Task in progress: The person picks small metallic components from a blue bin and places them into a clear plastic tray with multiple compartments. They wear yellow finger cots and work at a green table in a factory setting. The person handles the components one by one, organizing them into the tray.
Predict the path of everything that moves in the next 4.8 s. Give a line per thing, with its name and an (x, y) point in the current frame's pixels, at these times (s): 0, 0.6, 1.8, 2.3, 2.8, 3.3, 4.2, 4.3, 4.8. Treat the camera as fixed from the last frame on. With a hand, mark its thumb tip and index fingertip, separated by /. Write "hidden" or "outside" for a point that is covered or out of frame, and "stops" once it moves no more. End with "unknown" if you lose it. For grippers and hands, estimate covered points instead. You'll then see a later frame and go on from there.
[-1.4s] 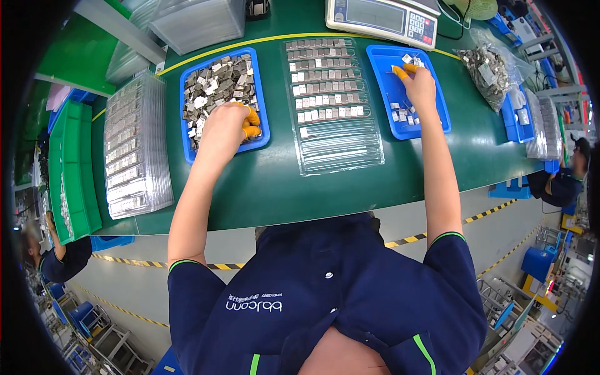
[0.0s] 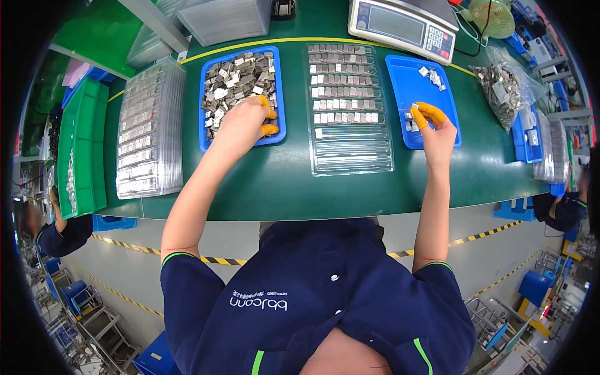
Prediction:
small metal shell: hidden hidden (311, 137) (333, 168) (326, 133) stops
white wired connector insert: (414, 107) (391, 118) (319, 136) (336, 170) hidden hidden hidden hidden hidden
small metal shell: hidden hidden hidden hidden hidden hidden (291, 112) (309, 119) (333, 133)
white wired connector insert: hidden hidden hidden hidden hidden hidden (384, 104) (360, 109) (338, 126)
left hand: (272, 127)/(269, 115) (265, 124)/(262, 118) (301, 144)/(303, 131) (324, 165)/(326, 156) (247, 134)/(232, 116) (247, 113)/(238, 103) (286, 118)/(285, 105) (301, 124)/(301, 111) (330, 139)/(330, 129)
right hand: (414, 112)/(418, 104) (394, 125)/(395, 113) (329, 149)/(327, 130) (336, 172)/(330, 157) (334, 138)/(337, 131) (423, 124)/(432, 119) (389, 108)/(389, 95) (366, 116)/(365, 100) (343, 133)/(346, 121)

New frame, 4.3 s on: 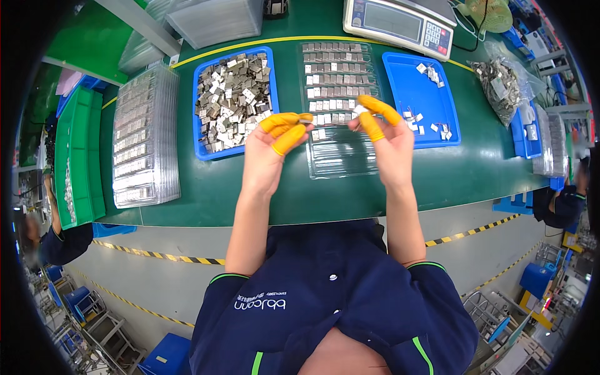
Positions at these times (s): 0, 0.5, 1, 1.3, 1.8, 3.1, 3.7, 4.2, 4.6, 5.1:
small metal shell: (307, 122) (332, 135) (332, 130) (332, 131) (337, 139) (332, 133) stops
white wired connector insert: (359, 111) (336, 128) (343, 128) (340, 130) (341, 138) hidden hidden hidden hidden hidden
small metal shell: hidden hidden hidden hidden hidden hidden hidden (266, 118) (306, 123) (334, 136)
white wired connector insert: hidden hidden hidden hidden hidden hidden hidden hidden (411, 107) (342, 135)
left hand: (299, 128)/(298, 114) (328, 141)/(329, 130) (323, 133)/(320, 122) (325, 135)/(322, 124) (327, 142)/(326, 129) (254, 123)/(244, 115) (262, 115)/(252, 109) (263, 126)/(255, 115) (299, 133)/(295, 119) (328, 148)/(324, 132)
right hand: (365, 118)/(364, 101) (342, 135)/(345, 123) (352, 134)/(356, 122) (350, 137)/(353, 126) (346, 146)/(349, 131) (346, 136)/(349, 127) (430, 126)/(434, 118) (412, 121)/(415, 115) (409, 111)/(417, 97) (350, 144)/(351, 129)

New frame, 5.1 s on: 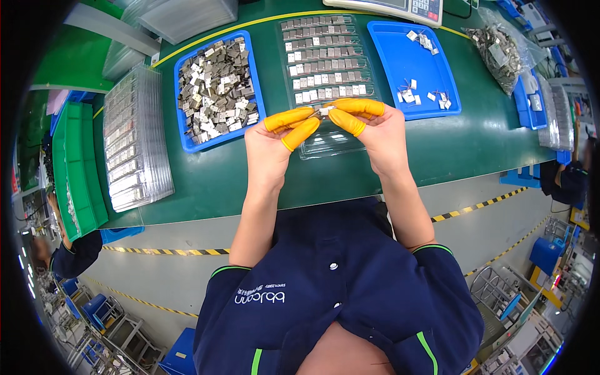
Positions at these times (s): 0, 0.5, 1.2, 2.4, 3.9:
small metal shell: (318, 112) (332, 141) (330, 129) (326, 109) (326, 109)
white wired connector insert: (326, 111) (340, 140) hidden hidden hidden
left hand: (313, 126)/(308, 109) (321, 146)/(322, 132) (321, 137)/(320, 123) (318, 138)/(318, 114) (248, 112)/(249, 102)
right hand: (336, 119)/(336, 103) (342, 147)/(337, 131) (335, 138)/(335, 128) (424, 102)/(426, 92) (357, 102)/(361, 87)

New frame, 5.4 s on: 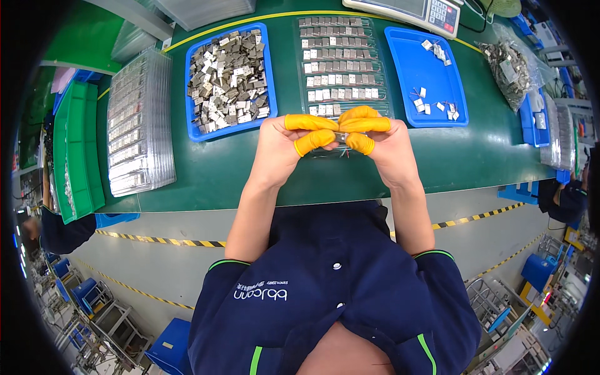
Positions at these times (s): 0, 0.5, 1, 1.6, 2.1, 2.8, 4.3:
small metal shell: (339, 137) (361, 103) (347, 109) stops
small metal shell: hidden hidden hidden hidden (337, 122) (342, 115) (363, 107)
white wired connector insert: hidden hidden hidden (430, 88) (338, 107) (366, 104) hidden
left hand: (325, 133)/(328, 123) (304, 114)/(305, 96) (238, 117)/(237, 107) (250, 102)/(238, 94) (326, 127)/(331, 115) (335, 122)/(334, 107) (319, 133)/(319, 117)
right hand: (345, 140)/(341, 126) (365, 111)/(369, 100) (380, 101)/(387, 90) (432, 93)/(435, 85) (346, 116)/(347, 99) (371, 113)/(374, 98) (372, 113)/(373, 103)

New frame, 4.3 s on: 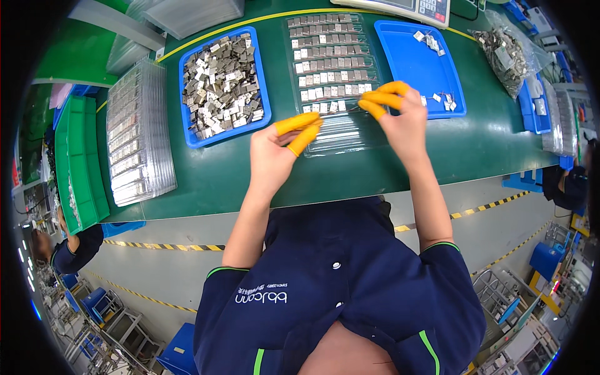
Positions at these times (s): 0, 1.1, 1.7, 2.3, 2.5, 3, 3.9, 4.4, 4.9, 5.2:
small metal shell: hidden hidden (275, 102) (320, 117) (324, 120) (328, 119) (343, 118) (353, 107) stops
white wired connector insert: hidden hidden (378, 85) (327, 115) (331, 119) (333, 119) hidden hidden hidden hidden
left hand: (314, 132)/(313, 117) (252, 110)/(238, 105) (270, 108)/(269, 98) (317, 125)/(316, 112) (320, 125)/(318, 114) (320, 126)/(317, 114) (320, 127)/(327, 119) (248, 127)/(251, 117) (233, 123)/(227, 113) (223, 119)/(213, 111)
right hand: (366, 109)/(367, 99) (416, 89)/(422, 85) (385, 92)/(385, 79) (339, 123)/(336, 112) (342, 125)/(340, 112) (345, 126)/(344, 114) (354, 127)/(357, 117) (363, 115)/(363, 107) (398, 104)/(404, 93) (416, 101)/(418, 89)

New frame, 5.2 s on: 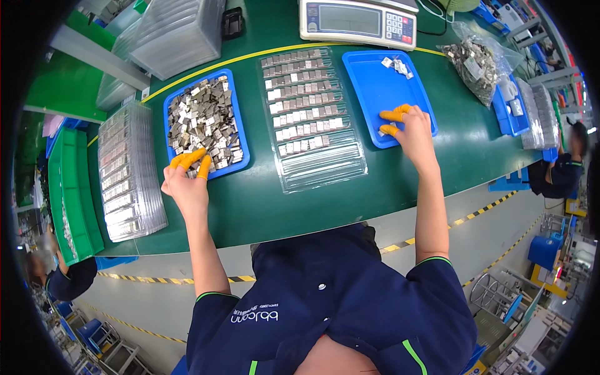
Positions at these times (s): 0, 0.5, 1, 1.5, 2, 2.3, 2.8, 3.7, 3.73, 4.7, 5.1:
small metal shell: hidden hidden hidden (226, 129) (284, 146) (291, 145) (312, 191) (333, 139) stops
white wired connector insert: hidden hidden hidden (380, 114) (287, 149) (295, 149) (313, 194) hidden hidden hidden hidden
left hand: (206, 161)/(197, 153) (221, 149)/(209, 145) (225, 144)/(214, 141) (222, 140)/(213, 132) (280, 162)/(271, 150) (281, 159)/(275, 145) (299, 197)/(298, 186) (314, 172)/(308, 156) (314, 172)/(308, 156) (219, 158)/(209, 152) (230, 154)/(219, 147)
right hand: (387, 128)/(389, 116) (385, 134)/(386, 126) (390, 127)/(393, 121) (380, 120)/(384, 109) (296, 153)/(296, 137) (305, 152)/(304, 136) (313, 198)/(309, 184) (341, 147)/(341, 138) (341, 147)/(340, 139) (393, 125)/(399, 119) (399, 120)/(402, 111)

